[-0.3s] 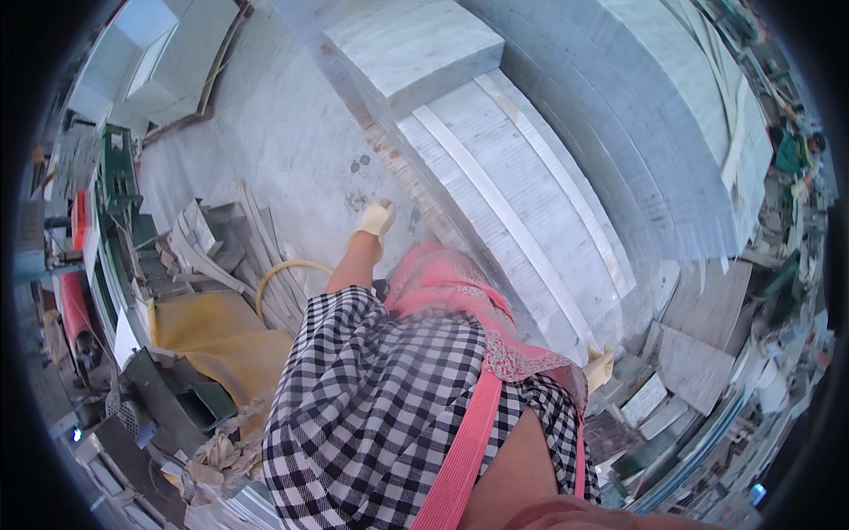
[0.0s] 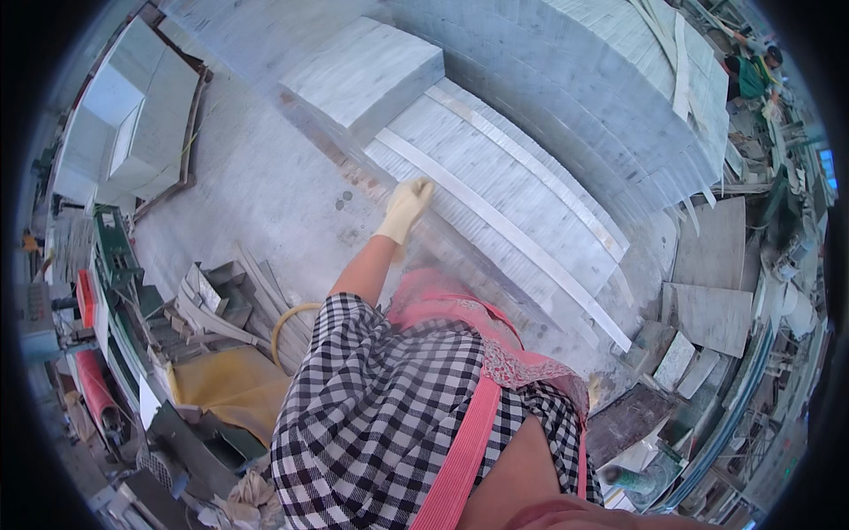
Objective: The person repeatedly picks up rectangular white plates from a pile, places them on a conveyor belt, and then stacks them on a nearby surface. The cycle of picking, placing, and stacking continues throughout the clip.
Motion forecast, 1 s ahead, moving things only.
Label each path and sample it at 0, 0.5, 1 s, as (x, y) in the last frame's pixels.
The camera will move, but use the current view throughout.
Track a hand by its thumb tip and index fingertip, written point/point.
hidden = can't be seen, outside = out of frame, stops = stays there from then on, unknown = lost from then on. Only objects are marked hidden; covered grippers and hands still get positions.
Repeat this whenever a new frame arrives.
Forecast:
left hand: (430, 187)/(431, 185) (467, 100)/(466, 99) (466, 107)/(465, 93)
right hand: (588, 375)/(588, 375) (560, 415)/(554, 414) (497, 480)/(497, 480)

